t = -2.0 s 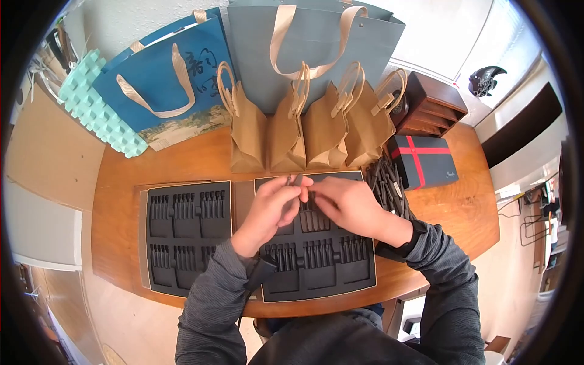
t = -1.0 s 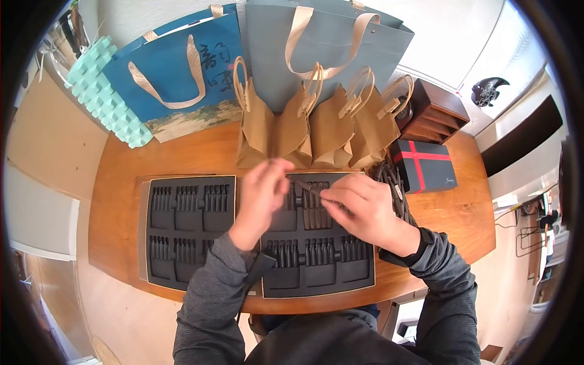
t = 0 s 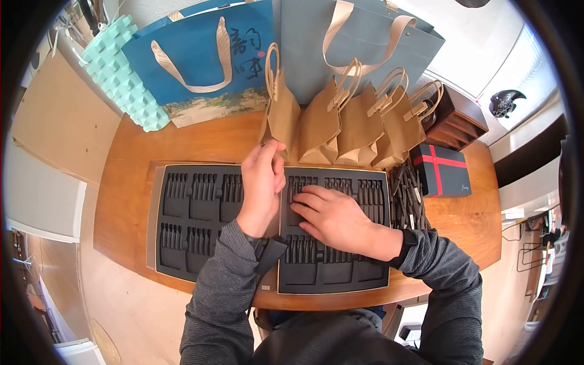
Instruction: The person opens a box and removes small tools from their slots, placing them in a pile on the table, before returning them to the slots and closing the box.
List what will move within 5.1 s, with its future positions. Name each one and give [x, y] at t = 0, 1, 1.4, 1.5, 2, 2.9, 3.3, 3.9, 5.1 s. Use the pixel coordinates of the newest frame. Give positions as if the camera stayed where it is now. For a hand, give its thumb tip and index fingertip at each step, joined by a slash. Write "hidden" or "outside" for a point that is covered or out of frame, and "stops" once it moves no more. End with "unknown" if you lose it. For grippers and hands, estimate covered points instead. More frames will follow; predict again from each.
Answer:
slim dark metal tool 2: hidden [299, 171] [310, 183] [310, 185] [312, 194] [298, 208] [302, 211] stops
left hand: [271, 142]/[282, 148] [287, 139]/[318, 156] [302, 143]/[340, 171] [304, 146]/[341, 174] [289, 144]/[300, 164] [287, 143]/[298, 162] [291, 145]/[301, 163] [293, 145]/[304, 164] [295, 186]/[289, 166]
right hand: [304, 225]/[296, 207] [319, 211]/[309, 196] [322, 181]/[316, 167] [322, 181]/[317, 173] [315, 181]/[318, 185] [312, 210]/[302, 196] [315, 214]/[305, 200] [416, 200]/[404, 185] [412, 206]/[403, 199]

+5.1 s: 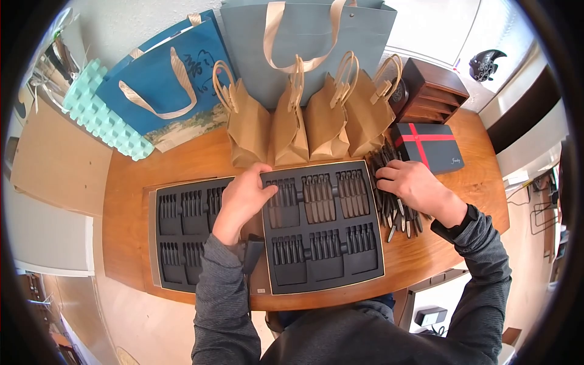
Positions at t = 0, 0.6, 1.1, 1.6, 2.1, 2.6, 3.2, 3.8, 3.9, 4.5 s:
slim dark metal tool 3: hidden hidden hidden hidden [347, 222] [328, 224] [306, 224] [316, 191] [316, 186] [311, 182]
slim dark metal tool 4: hidden hidden [356, 176] [349, 178] [348, 181] [330, 175] [288, 167] [307, 184] [305, 182] [264, 169]
slim dark metal tool 5: hidden hidden hidden hidden hidden hidden [291, 162] [302, 179] [300, 178] [259, 165]
left hand: [274, 190]/[266, 171] [269, 168]/[272, 164] [272, 204]/[274, 193] [273, 211]/[275, 202] [273, 215]/[275, 211] [295, 183]/[304, 199] [297, 175]/[307, 183] [315, 195]/[319, 201] [312, 192]/[316, 198] [277, 173]/[282, 178]
right hand: [395, 190]/[384, 184] [393, 192]/[380, 179] [377, 205]/[361, 191] [372, 210]/[357, 196] [367, 216]/[353, 204] [347, 218]/[331, 201] [314, 223]/[304, 212] [331, 192]/[323, 179] [330, 188]/[324, 171] [312, 193]/[309, 164]

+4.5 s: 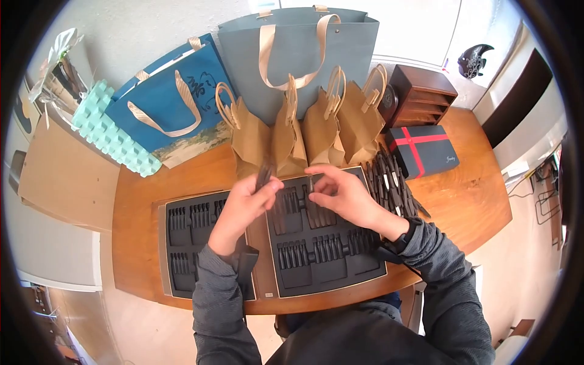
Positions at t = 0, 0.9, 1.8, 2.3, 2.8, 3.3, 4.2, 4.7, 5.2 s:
slim dark metal tool 3: [310, 189] [286, 217] stops
slim dark metal tool 4: [266, 179] [261, 178] [270, 181] [292, 185] [293, 205] [290, 216] stops
left hand: [278, 182]/[283, 186] [269, 181]/[275, 185] [277, 187]/[284, 192] [280, 188]/[289, 198] [272, 182]/[282, 188] [269, 180]/[278, 187] [270, 180]/[278, 187] [270, 180]/[279, 187] [279, 188]/[289, 195]
right hand: [312, 199]/[308, 173] [289, 216]/[286, 187] [295, 206]/[289, 193] [301, 175]/[297, 173] [290, 194]/[290, 186] [295, 215]/[289, 197] [294, 223]/[288, 206] [299, 227]/[290, 208] [300, 208]/[294, 196]

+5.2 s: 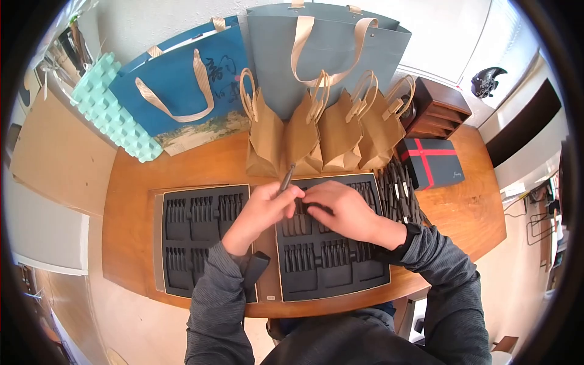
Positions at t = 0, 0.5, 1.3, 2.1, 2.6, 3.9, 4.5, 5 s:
slim dark metal tool 5: [287, 180] [300, 192] [308, 216] stops
bunch of slim dark metal tools: hidden hidden hidden hidden hidden [431, 195] [412, 199] [392, 212]
left hand: [295, 188]/[303, 196] [306, 199]/[312, 206] [288, 184]/[295, 191] [287, 185]/[294, 191] [288, 184]/[295, 193] [287, 185]/[294, 193] [313, 196]/[320, 200] [333, 178]/[343, 180]
right hand: [313, 211]/[308, 198] [312, 181]/[308, 178] [316, 220]/[313, 200] [322, 224]/[316, 208] [405, 196]/[416, 181] [429, 202]/[427, 178] [410, 201]/[400, 181] [392, 220]/[377, 195]

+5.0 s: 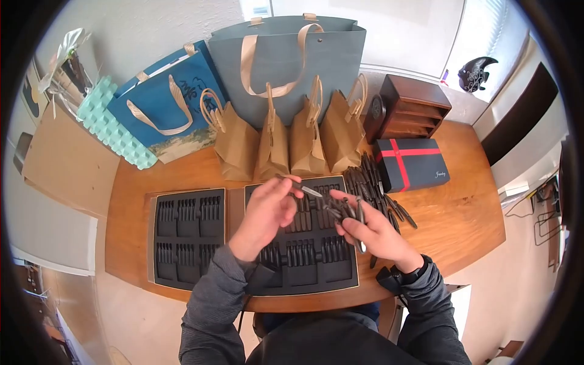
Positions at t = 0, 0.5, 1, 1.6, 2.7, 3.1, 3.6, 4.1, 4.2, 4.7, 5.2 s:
slim dark metal tool 6: [305, 189] [318, 229] [343, 252] [350, 257] [350, 255] [350, 256] [344, 262] stops
slim dark metal tool 7: hidden hidden hidden hidden hidden hidden hidden hidden hidden [336, 204] [325, 219]
bunch of slim dark metal tools: [347, 214] [371, 203] [367, 205] [368, 206] [366, 204] [365, 203] [364, 205] [319, 202] [315, 202] [309, 208] [304, 204]
left hand: [285, 181]/[299, 183] [315, 222]/[317, 214] [345, 247]/[336, 236] [340, 258]/[341, 245] [344, 265]/[344, 248] [343, 264]/[338, 250] [335, 226]/[335, 222] [310, 186]/[331, 187] [305, 185]/[324, 184] [314, 190]/[319, 198] [321, 216]/[317, 215]
right hand: [345, 221]/[332, 196] [369, 197]/[354, 180] [365, 200]/[353, 183] [366, 199]/[355, 184] [364, 201]/[353, 185] [362, 200]/[351, 185] [361, 203]/[350, 186] [311, 206]/[317, 182] [307, 207]/[313, 183] [324, 193]/[316, 188] [320, 189]/[304, 190]

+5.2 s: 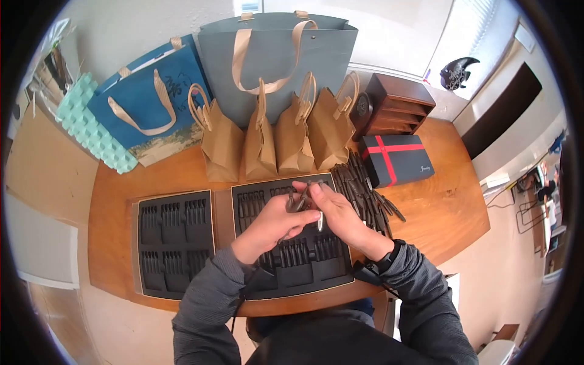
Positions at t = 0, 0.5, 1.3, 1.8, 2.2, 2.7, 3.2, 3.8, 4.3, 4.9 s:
slim dark metal tool 7: [320, 216] [311, 207] [336, 256] [336, 259] [336, 259] [335, 256] stops
slim dark metal tool 8: hidden [296, 203] [290, 203] [289, 200] [291, 200] [291, 201] [291, 202] [292, 203] [294, 202] [308, 212]
bunch of slim dark metal tools: [297, 203] [285, 210] [281, 209] [280, 206] [282, 206] [282, 206] [282, 207] [283, 208] [283, 207] [293, 216]
left hand: [316, 214]/[311, 213] [311, 212]/[313, 213] [303, 203]/[305, 205] stops
right hand: [314, 187]/[296, 188] [321, 192]/[313, 189] [332, 244]/[333, 231] [340, 258]/[339, 247] [338, 257]/[340, 247] [348, 257]/[346, 247] [347, 256]/[349, 249] [353, 257]/[344, 247] [350, 258]/[338, 248] [325, 197]/[319, 193]

